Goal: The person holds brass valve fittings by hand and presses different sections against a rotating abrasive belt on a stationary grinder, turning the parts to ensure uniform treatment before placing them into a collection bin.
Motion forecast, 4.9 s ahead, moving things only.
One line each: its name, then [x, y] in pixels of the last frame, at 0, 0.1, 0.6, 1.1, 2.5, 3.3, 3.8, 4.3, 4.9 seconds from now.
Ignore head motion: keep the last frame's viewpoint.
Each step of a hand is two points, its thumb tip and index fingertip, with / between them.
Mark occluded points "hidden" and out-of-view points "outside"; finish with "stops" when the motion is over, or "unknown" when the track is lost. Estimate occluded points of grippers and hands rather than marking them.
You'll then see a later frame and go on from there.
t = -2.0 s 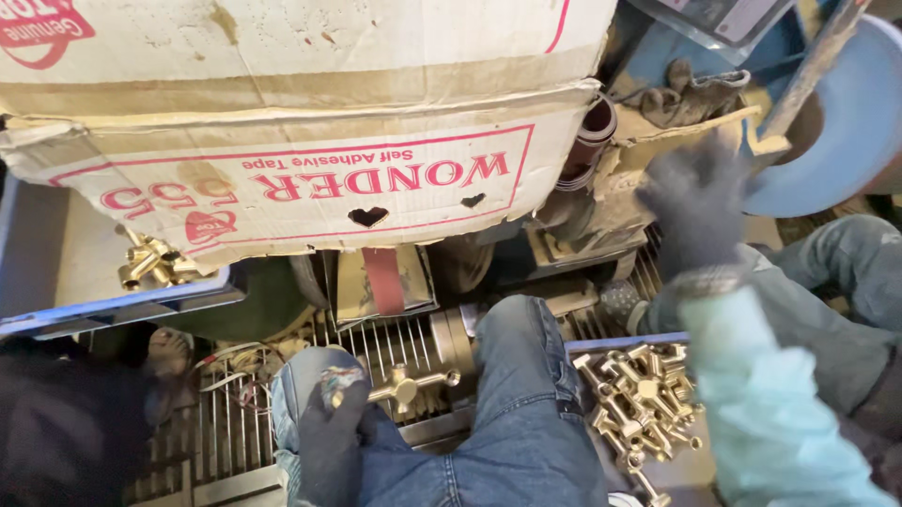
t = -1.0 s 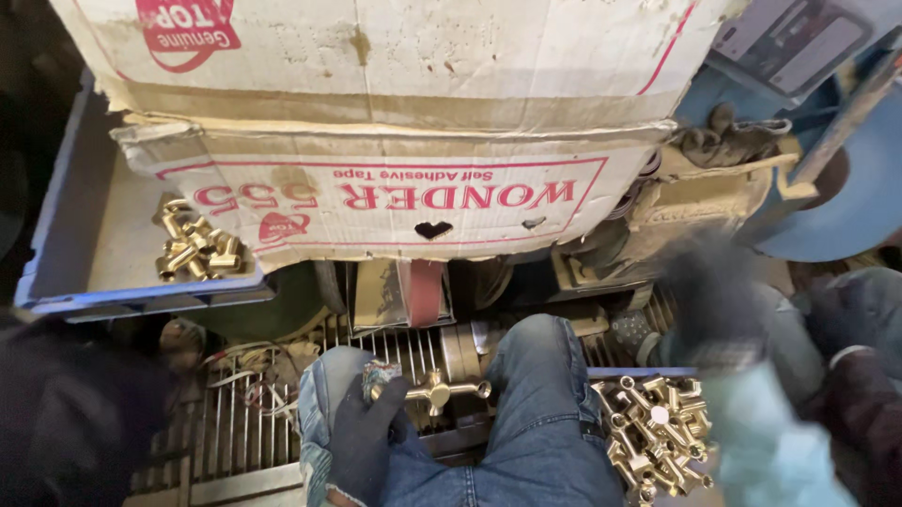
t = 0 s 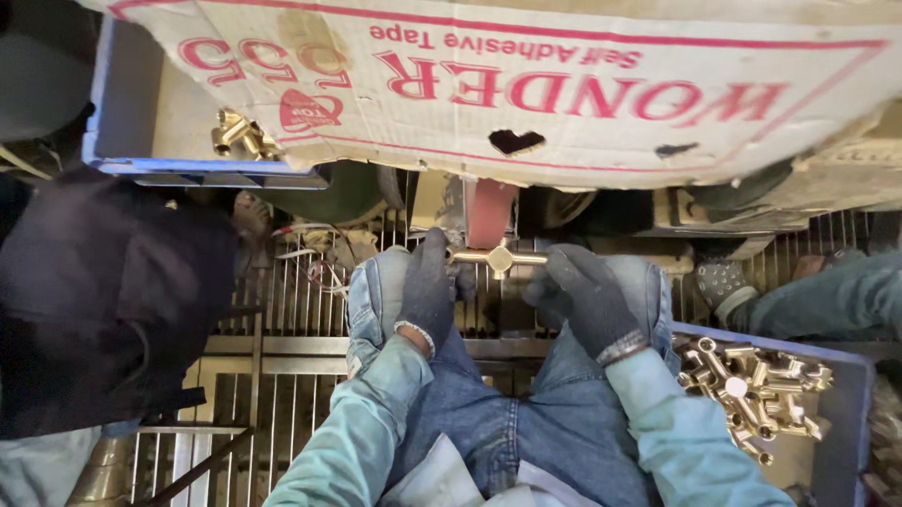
brass cross-shaped valve fitting: [499, 259] [495, 256] [502, 259] [475, 267] [507, 261] [503, 243] [505, 254] [481, 271] [473, 247]
small polishing block in patterned wrapper: hidden hidden hidden [420, 259] [456, 239] [450, 237] [445, 236] [417, 262] [421, 236]
left hand: [439, 235]/[461, 243] [448, 242]/[465, 243] [484, 239]/[500, 238] [429, 274]/[437, 277] [455, 254]/[466, 247] [442, 215]/[463, 237] [449, 228]/[454, 232] [429, 271]/[432, 262] [423, 235]/[429, 241]
right hand: [556, 261]/[545, 257] [550, 266]/[545, 262] [513, 263]/[527, 255] [541, 255]/[523, 249] [563, 269]/[551, 266] [540, 248]/[536, 240] [552, 268]/[548, 252] [540, 250]/[517, 247] [509, 251]/[506, 253]

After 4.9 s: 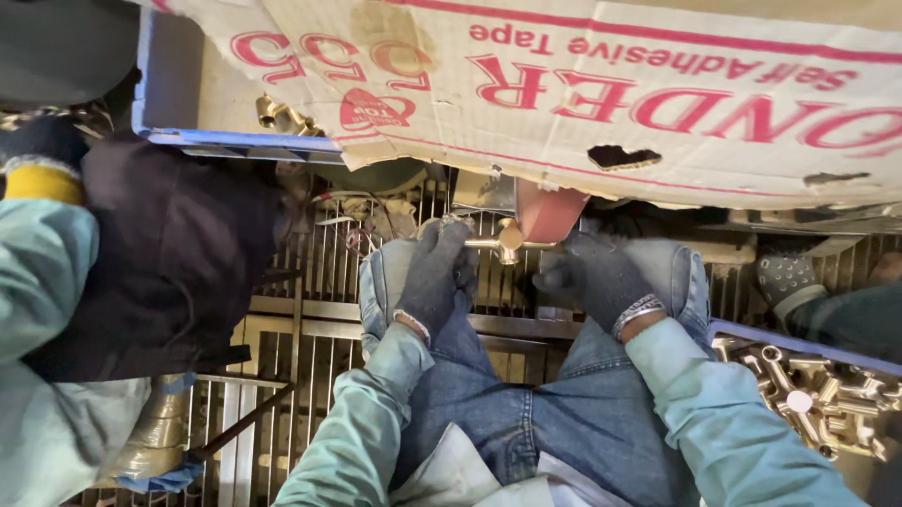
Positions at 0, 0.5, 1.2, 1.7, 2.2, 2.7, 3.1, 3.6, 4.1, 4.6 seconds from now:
brass cross-shaped valve fitting: [510, 241] [507, 234] [558, 350] [538, 256] [543, 248] [555, 251] [528, 271] [512, 245] [490, 240] [505, 256]
small polishing block in patterned wrapper: [458, 228] [477, 251] [512, 294] [503, 271] [495, 251] [487, 233] [462, 259] [454, 232] [451, 237] [448, 243]
left hand: [461, 228]/[466, 234] [452, 208]/[464, 223] [520, 333]/[514, 286] [488, 232]/[507, 236] [481, 211]/[498, 247] [503, 238]/[497, 222] [477, 272]/[481, 253] [464, 245]/[460, 242] [452, 255]/[450, 223] [457, 268]/[467, 262]
right hand: [547, 246]/[543, 248] [553, 244]/[555, 243] [566, 376]/[553, 352] [585, 279]/[582, 250] [572, 285]/[582, 263] [602, 264]/[599, 237] [586, 255]/[574, 256] [535, 277]/[540, 252] [550, 225]/[541, 254] [577, 264]/[554, 260]

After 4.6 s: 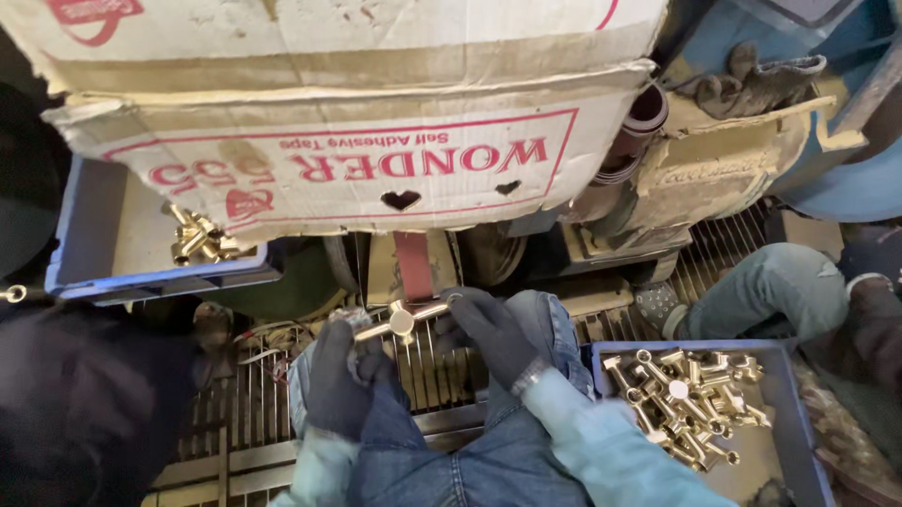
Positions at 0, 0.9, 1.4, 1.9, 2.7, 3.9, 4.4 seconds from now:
brass cross-shaped valve fitting: [402, 323] [441, 322] [448, 328] [474, 359] [434, 327] [415, 356] [220, 251]
small polishing block in patterned wrapper: [352, 321] [409, 319] [403, 325] [396, 331] [403, 314] [363, 304] [227, 290]
left hand: [363, 339]/[372, 334] [427, 324]/[431, 329] [430, 323]/[433, 338] [399, 337]/[413, 343] [393, 314]/[405, 314] [359, 321]/[363, 298] [193, 272]/[209, 261]
right hand: [458, 316]/[444, 318] [450, 325]/[443, 304] [457, 327]/[456, 313] [492, 362]/[473, 355] [467, 334]/[463, 326] [437, 402]/[436, 367] [448, 391]/[450, 375]

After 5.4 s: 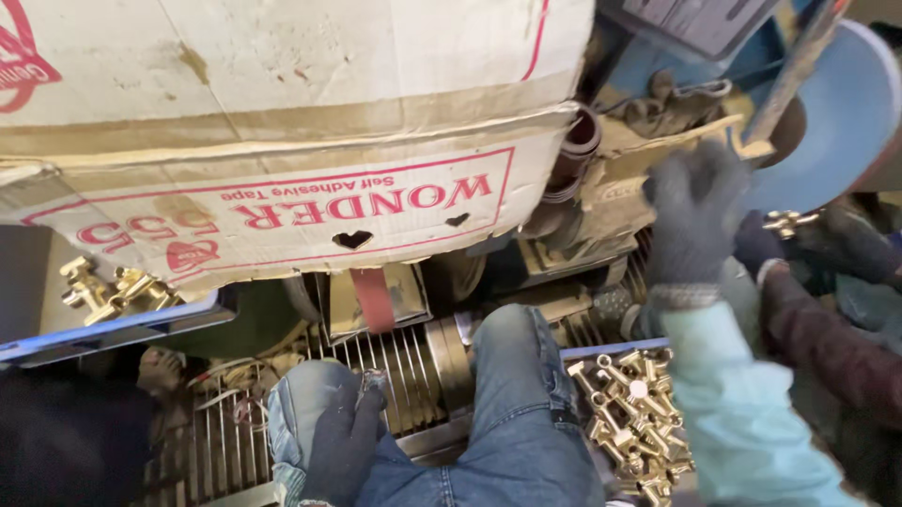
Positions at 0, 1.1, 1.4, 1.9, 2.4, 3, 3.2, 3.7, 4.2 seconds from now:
small polishing block in patterned wrapper: [374, 383] [360, 373] [360, 371] [360, 368] [358, 370] stops
left hand: [373, 395]/[370, 380] [365, 378]/[373, 375] [362, 377]/[373, 372] [360, 373]/[369, 367] stops
right hand: [661, 168]/[691, 148] [710, 55]/[755, 8] [704, 50]/[753, 1] [690, 50]/[723, 12] [665, 39]/[659, 20] [597, 69]/[617, 39] [608, 79]/[669, 18] [647, 21]/[634, 28] [698, 28]/[663, 32]

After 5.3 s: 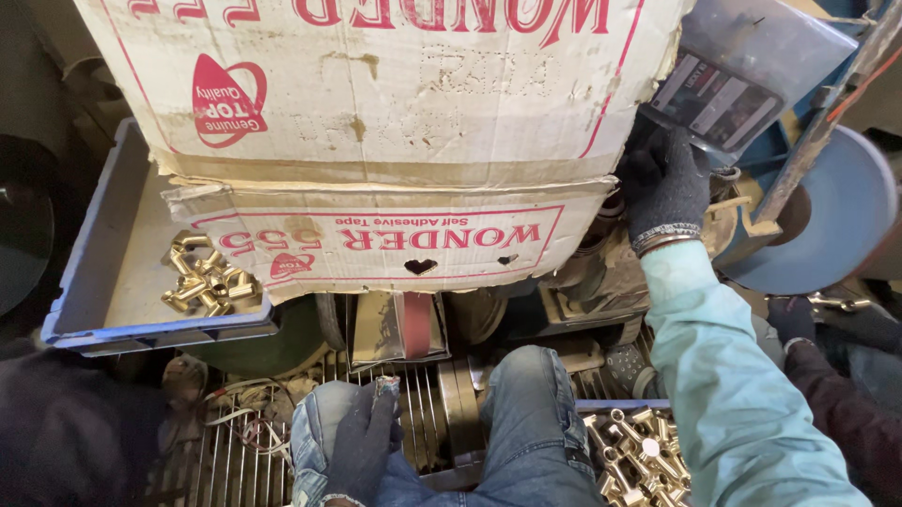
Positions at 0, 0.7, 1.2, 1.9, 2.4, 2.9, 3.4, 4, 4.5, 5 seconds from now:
small polishing block in patterned wrapper: [386, 387] [390, 394] [403, 409] [396, 408] [399, 409] [403, 413] [403, 403] [392, 399] [383, 393] [382, 407]
left hand: [388, 394]/[395, 388] [392, 407]/[396, 394] [403, 415]/[402, 411] [395, 412]/[400, 405] [401, 402]/[406, 400] [405, 399]/[411, 401] [407, 400]/[413, 405] [390, 401]/[399, 408] [382, 395]/[393, 399] [401, 388]/[411, 395]
right hand: [635, 157]/[654, 156] [662, 335]/[695, 321] [631, 446]/[670, 427] [621, 488]/[643, 446] [634, 477]/[657, 433] [635, 475]/[655, 438] [629, 469]/[651, 436] [616, 461]/[647, 429] [651, 214]/[674, 196] [691, 147]/[673, 130]

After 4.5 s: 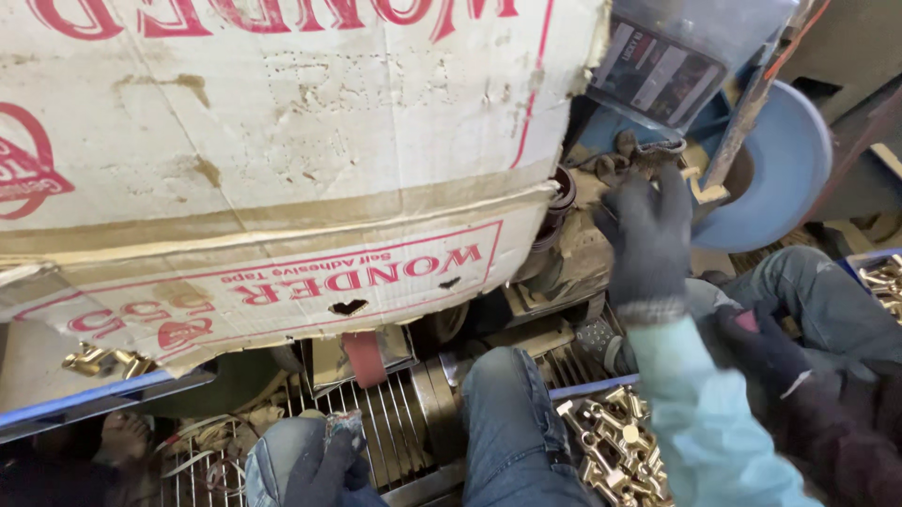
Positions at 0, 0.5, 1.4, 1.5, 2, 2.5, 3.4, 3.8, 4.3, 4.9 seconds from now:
brass cross-shaped valve fitting: hidden hidden hidden hidden hidden hidden hidden hidden [605, 433] [390, 457]
small polishing block in patterned wrapper: [344, 425] [346, 439] [342, 438] [342, 438] [335, 422] [334, 431] [323, 440] [319, 438] [369, 453] [335, 490]
left hand: [342, 429]/[356, 429] [365, 414]/[377, 418] [363, 414]/[376, 419] [360, 414]/[372, 418] [334, 419]/[350, 421] [332, 437]/[352, 443] [323, 451]/[341, 445] [315, 452]/[314, 435] [368, 464]/[381, 461] [356, 498]/[369, 485]
right hand: [605, 210]/[627, 185] [640, 124]/[620, 105] [600, 130]/[608, 114] [600, 127]/[609, 108] [644, 245]/[663, 226] [623, 467]/[640, 451] [625, 437]/[660, 431] [655, 435]/[664, 431] [639, 391]/[596, 375] [443, 406]/[426, 385]

